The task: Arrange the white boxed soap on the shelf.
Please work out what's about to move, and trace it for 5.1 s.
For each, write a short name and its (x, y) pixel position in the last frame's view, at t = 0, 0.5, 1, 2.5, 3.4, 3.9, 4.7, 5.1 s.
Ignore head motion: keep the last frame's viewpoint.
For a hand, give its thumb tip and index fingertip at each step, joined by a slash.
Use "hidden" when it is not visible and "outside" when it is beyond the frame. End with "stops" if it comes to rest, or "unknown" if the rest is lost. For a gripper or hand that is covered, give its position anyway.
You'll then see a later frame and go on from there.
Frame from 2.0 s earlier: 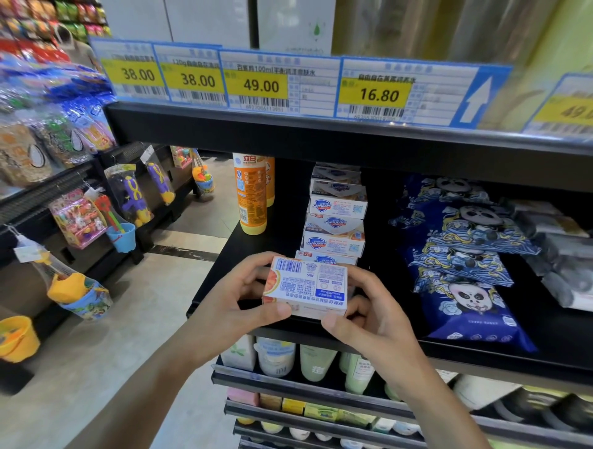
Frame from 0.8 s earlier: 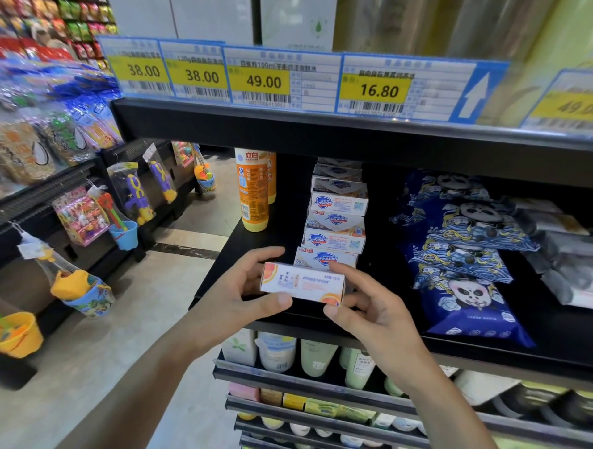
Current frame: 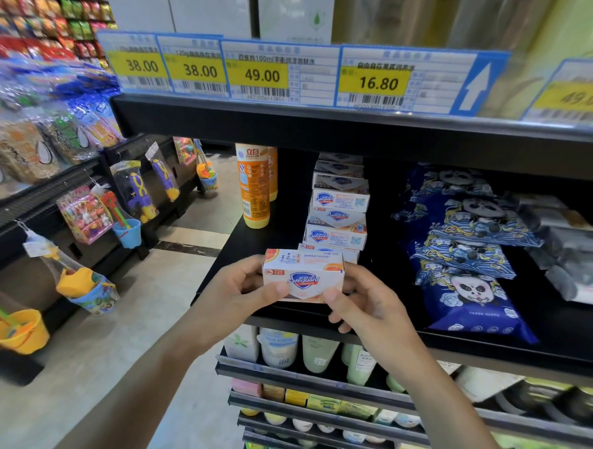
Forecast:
white Safeguard soap box: (304, 274) (304, 279) (309, 273) (249, 236) (244, 235) stops
white Safeguard soap box: (332, 252) (332, 252) (332, 252) (332, 252) (321, 270) (324, 282) (324, 276) (322, 277)
left hand: (284, 287)/(288, 263) (285, 275)/(291, 267) (290, 269)/(287, 254) (243, 249)/(252, 219) (292, 296)/(285, 261) (293, 304)/(290, 247) (292, 302)/(295, 252) (292, 302)/(290, 254)
right hand: (330, 293)/(327, 264) (323, 309)/(337, 253) (326, 305)/(338, 252) (332, 298)/(327, 282) (336, 298)/(361, 241) (336, 306)/(347, 256) (338, 310)/(352, 249) (338, 309)/(349, 254)

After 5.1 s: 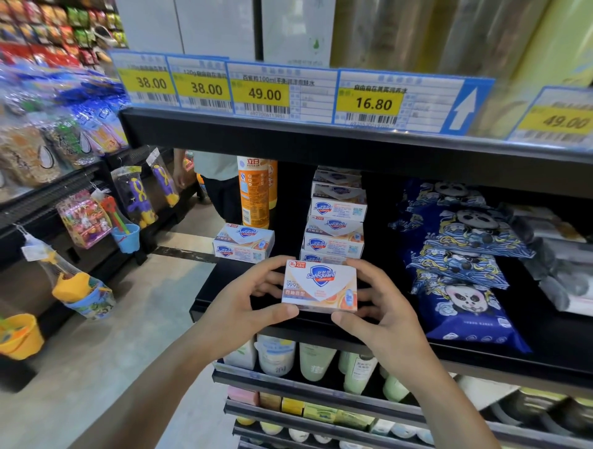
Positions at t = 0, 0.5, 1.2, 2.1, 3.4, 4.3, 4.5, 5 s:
left hand: (290, 310)/(289, 262) (292, 306)/(292, 262) (291, 296)/(292, 264) (288, 309)/(291, 259) (291, 294)/(294, 271) (293, 296)/(277, 240) (293, 313)/(282, 245) (292, 306)/(287, 254)
right hand: (335, 317)/(347, 263) (339, 318)/(351, 256) (337, 319)/(333, 274) (337, 315)/(335, 277) (336, 315)/(359, 246) (330, 319)/(341, 267) (330, 317)/(337, 268) (329, 314)/(334, 268)

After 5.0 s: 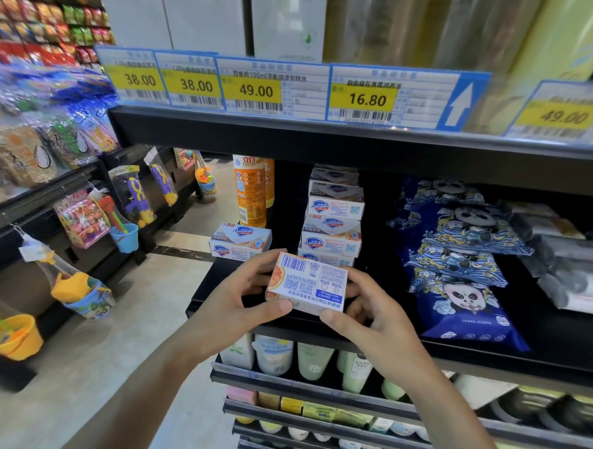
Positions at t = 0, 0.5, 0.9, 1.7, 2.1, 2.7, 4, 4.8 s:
white Safeguard soap box: (308, 284) (307, 286) (311, 291) (316, 287) (313, 286) (315, 293) (246, 240) (236, 227)
left hand: (288, 306)/(283, 254) (289, 305)/(283, 263) (291, 304)/(287, 267) (294, 312)/(291, 256) (286, 306)/(290, 269) (289, 299)/(291, 284) (240, 260)/(235, 215) (226, 250)/(219, 224)
right hand: (325, 313)/(331, 268) (325, 314)/(333, 263) (326, 324)/(333, 268) (331, 309)/(333, 279) (330, 307)/(327, 281) (332, 304)/(335, 267) (333, 305)/(336, 265) (331, 293)/(332, 277)

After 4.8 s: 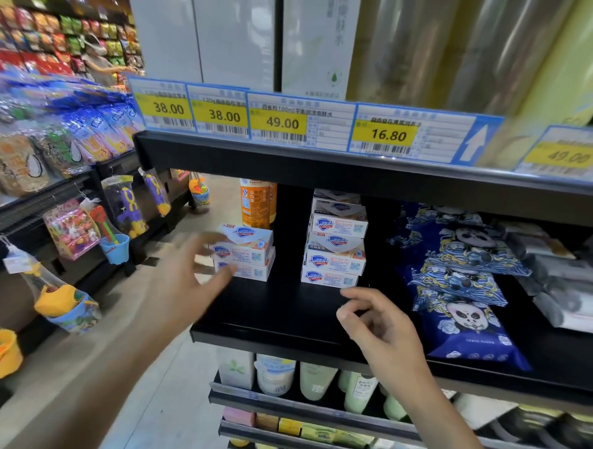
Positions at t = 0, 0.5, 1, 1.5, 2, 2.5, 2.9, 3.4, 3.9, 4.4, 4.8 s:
white Safeguard soap box: (335, 254) (333, 254) (314, 296) (321, 308) (321, 304) stops
left hand: (232, 269)/(226, 242) (270, 323)/(275, 305) (307, 330)/(288, 264) (303, 333)/(303, 276) (296, 333)/(294, 279) (296, 331)/(293, 279) (298, 329)/(293, 281) (300, 323)/(295, 280) (307, 314)/(288, 266) (288, 316)/(293, 277) (292, 317)/(296, 284)
right hand: (339, 313)/(340, 296) (337, 276)/(349, 239) (323, 322)/(330, 276) (330, 335)/(340, 285) (332, 336)/(344, 281) (331, 332)/(344, 281) (332, 332)/(344, 279) (335, 337)/(347, 273) (333, 333)/(336, 290) (330, 328)/(336, 290) (334, 326)/(336, 287)

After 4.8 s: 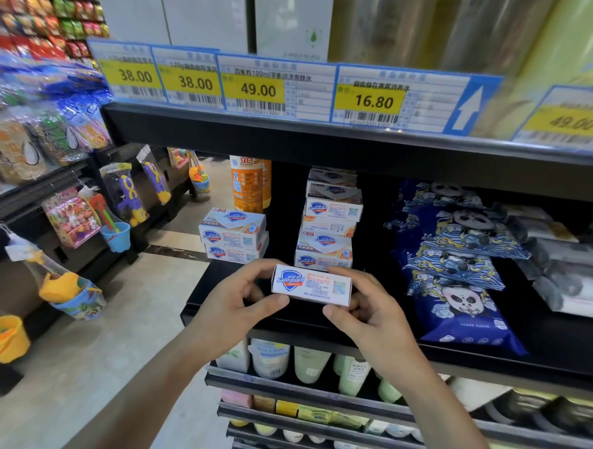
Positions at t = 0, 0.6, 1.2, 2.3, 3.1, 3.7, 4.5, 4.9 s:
left hand: (283, 301)/(286, 267) (286, 296)/(288, 266) (288, 293)/(290, 278) (291, 295)/(279, 245) (292, 303)/(283, 268) (294, 291)/(279, 264) (293, 304)/(287, 256) (284, 297)/(286, 269)
right hand: (326, 310)/(327, 270) (327, 305)/(329, 268) (323, 316)/(341, 254) (324, 313)/(336, 262) (320, 305)/(331, 264) (322, 318)/(324, 276) (327, 303)/(325, 270) (325, 297)/(323, 273)

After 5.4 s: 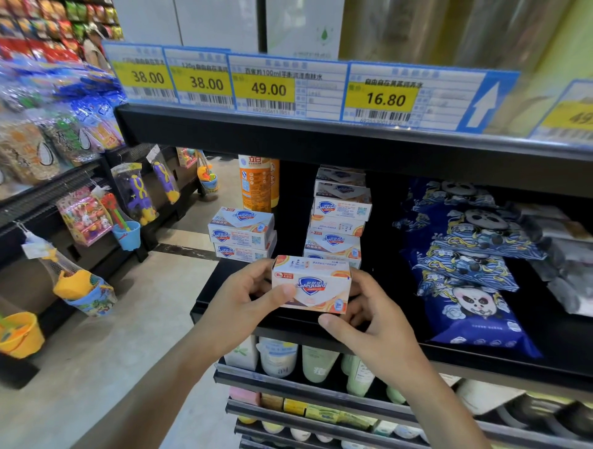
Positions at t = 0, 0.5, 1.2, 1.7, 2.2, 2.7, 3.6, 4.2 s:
white Safeguard soap box: (311, 283) (310, 288) (310, 283) (304, 281) (236, 209) stops
white Safeguard soap box: (332, 246) (332, 246) (332, 246) (332, 246) (332, 246) (332, 246) (323, 274) (319, 287)
left hand: (291, 288)/(293, 268) (288, 283)/(292, 272) (287, 273)/(285, 253) (292, 304)/(283, 252) (226, 224)/(216, 185) (229, 222)/(209, 180) (299, 300)/(283, 246) (300, 310)/(294, 254)
right hand: (323, 317)/(334, 268) (324, 317)/(338, 261) (322, 313)/(336, 260) (328, 314)/(349, 252) (331, 309)/(340, 266) (335, 299)/(343, 270) (327, 295)/(336, 271) (326, 314)/(339, 265)

